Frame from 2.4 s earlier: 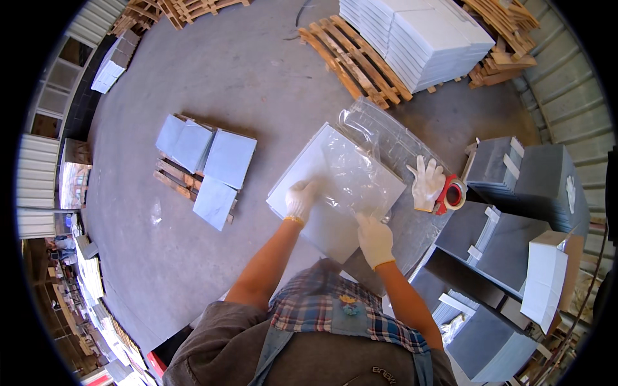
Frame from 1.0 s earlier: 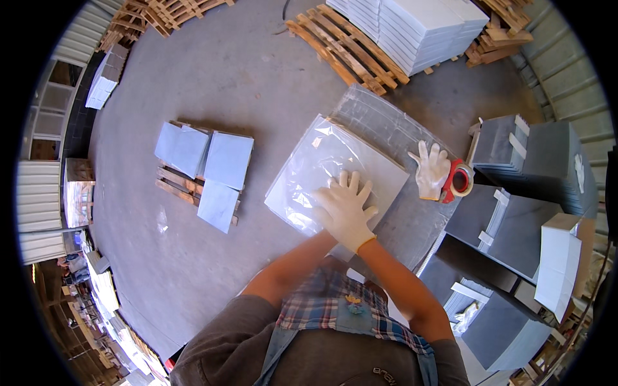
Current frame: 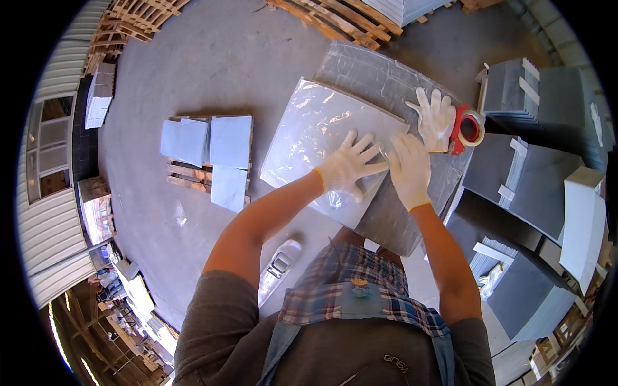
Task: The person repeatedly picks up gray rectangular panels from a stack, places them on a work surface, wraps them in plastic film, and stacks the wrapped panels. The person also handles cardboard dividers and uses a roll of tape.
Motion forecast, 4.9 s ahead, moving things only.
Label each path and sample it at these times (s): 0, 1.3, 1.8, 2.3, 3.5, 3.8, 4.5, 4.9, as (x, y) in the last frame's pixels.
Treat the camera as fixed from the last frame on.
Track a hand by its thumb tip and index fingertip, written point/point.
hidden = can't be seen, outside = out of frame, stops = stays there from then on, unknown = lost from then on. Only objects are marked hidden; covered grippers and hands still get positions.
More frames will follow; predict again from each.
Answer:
clear plastic film sheet: (323, 145) (335, 149) (344, 151) (337, 150) (337, 151) (342, 142) (320, 145) (326, 142)
gray square panel: (518, 292) (518, 292) (518, 292) (519, 288) (508, 273) (507, 296) (519, 193) (363, 56)
left hand: (359, 196)/(383, 165) (350, 188)/(392, 162) (343, 186)/(383, 154) (336, 186)/(374, 144) (336, 185)/(375, 151) (354, 187)/(393, 158) (372, 168)/(391, 159) (389, 170)/(401, 157)
right hand: (390, 155)/(392, 137) (344, 238)/(342, 221) (469, 287)/(481, 284) (521, 315)/(531, 318) (499, 298)/(501, 298) (510, 309)/(512, 308) (538, 284)/(546, 260) (396, 84)/(399, 61)

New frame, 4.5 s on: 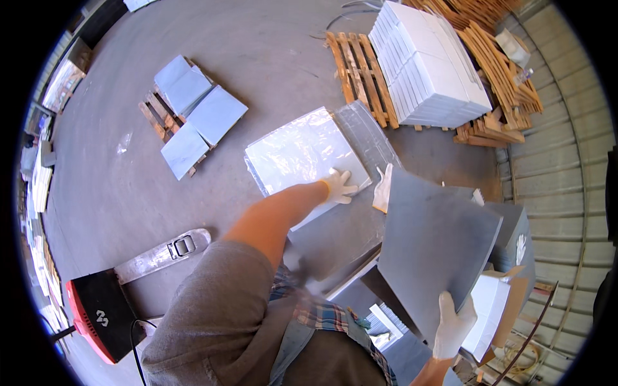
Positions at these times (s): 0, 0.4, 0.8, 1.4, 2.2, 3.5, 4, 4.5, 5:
gray square panel: (435, 251) (381, 118) (360, 118) (361, 129) (303, 170) (311, 162) (311, 166) stops
left hand: (328, 198)/(345, 200) (337, 208)/(350, 204) (339, 210)/(350, 205) (337, 211)/(351, 206) (300, 252)/(304, 247) (278, 192)/(281, 186) (256, 173)/(258, 184) (278, 244)/(270, 245) (303, 303)/(293, 296)
right hand: (446, 297)/(452, 286) (409, 135)/(412, 129) (377, 117)/(382, 114) (374, 128)/(381, 127) (276, 196)/(279, 180) (347, 176)/(368, 174) (319, 220)/(334, 211) (333, 318)/(336, 315) (321, 358)/(326, 356)

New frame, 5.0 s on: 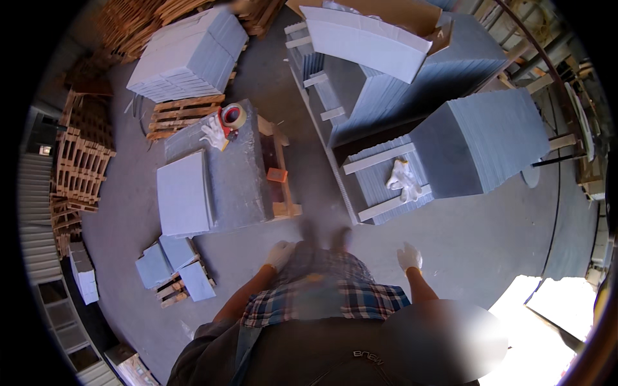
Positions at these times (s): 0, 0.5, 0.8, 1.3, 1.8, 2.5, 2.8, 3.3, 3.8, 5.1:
white glove used as a rag: (403, 179) (403, 179) (396, 174) (434, 123) (440, 195) (453, 179) (448, 109) (448, 188) (435, 178) (450, 110)
left hand: (293, 244)/(291, 249) (291, 263)/(289, 268) (286, 261)/(285, 267) (301, 250)/(303, 257) (349, 282)/(352, 285) (351, 275)/(357, 277) (349, 270)/(351, 272) (354, 276)/(355, 275) (358, 285)/(362, 287) (461, 179)/(471, 195)
right hand: (398, 249)/(403, 241) (395, 196)/(402, 181) (391, 175)/(394, 175) (429, 135)/(425, 128) (436, 201)/(436, 198) (453, 188)/(449, 185) (445, 128)/(436, 122) (442, 197)/(440, 194) (433, 188)/(432, 183) (437, 112)/(446, 109)

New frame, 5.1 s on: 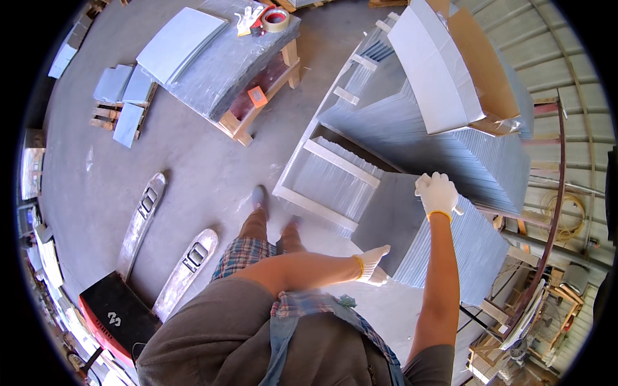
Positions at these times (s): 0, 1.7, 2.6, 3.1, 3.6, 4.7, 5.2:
white glove used as a rag: (436, 188) (422, 179) (350, 238) (337, 244) (412, 180) (378, 214) (412, 203)
gray square panel with dark vein: (391, 217) (389, 219) (319, 178) stops
left hand: (387, 248)/(383, 268) (370, 238)/(380, 252) (291, 179)/(276, 177) (285, 186)/(272, 180) (262, 191)/(252, 194) (234, 221)/(233, 228) (230, 216)/(230, 224)
right hand: (425, 179)/(434, 185) (417, 169)/(427, 178) (360, 223)/(354, 224) (337, 230)/(341, 228) (392, 183)/(397, 172) (371, 224)/(372, 213) (399, 216)/(403, 202)

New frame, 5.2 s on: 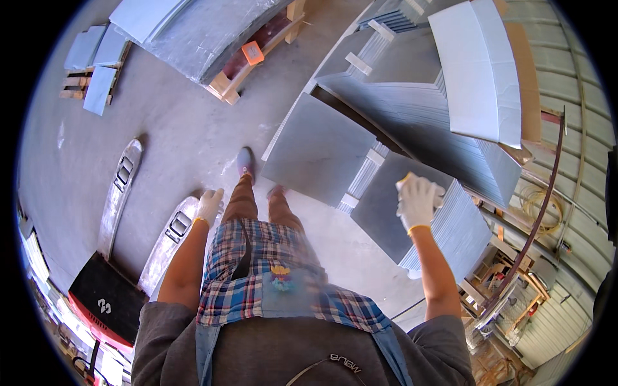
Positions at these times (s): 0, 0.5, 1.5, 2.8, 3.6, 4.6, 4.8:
white glove used as a rag: (417, 190) (414, 232) (424, 232) (407, 218) (379, 232) (356, 192) (392, 181)
gray square panel: (394, 205) (394, 205) (394, 205) (393, 199) (335, 176) (317, 156) (317, 156)
left hand: (221, 191)/(221, 198) (236, 180)/(233, 187) (251, 174)/(247, 180) (288, 178)/(279, 180) (291, 145)/(289, 153) (282, 139)/(274, 146) (282, 142)/(273, 144)
right hand: (404, 200)/(409, 187) (415, 232)/(418, 229) (419, 219)/(433, 213) (412, 196)/(413, 203) (374, 202)/(370, 206) (355, 174)/(360, 179) (391, 168)/(399, 164)

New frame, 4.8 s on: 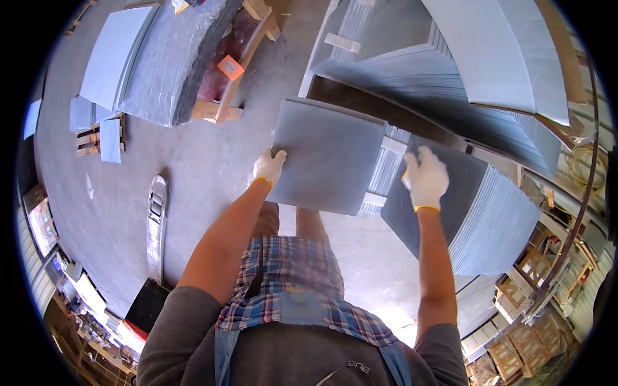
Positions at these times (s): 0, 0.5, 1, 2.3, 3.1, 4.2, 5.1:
white glove used as a rag: (413, 174) (396, 200) (433, 138) (479, 182) (461, 233) (479, 182) (471, 177)
gray square panel: (439, 198) (439, 198) (439, 198) (439, 198) (439, 198) (428, 208) (422, 213)
left hand: (284, 152)/(277, 155) (256, 197)/(250, 200) (245, 215)/(246, 219) (252, 207)/(256, 213) (324, 217)/(326, 213) (425, 228)/(429, 235) (407, 222)/(413, 234)
right hand: (408, 158)/(418, 151) (388, 209)/(388, 195) (413, 143)/(415, 140) (460, 189)/(457, 174) (468, 218)/(474, 206) (483, 156)/(484, 160) (470, 154)/(474, 161)

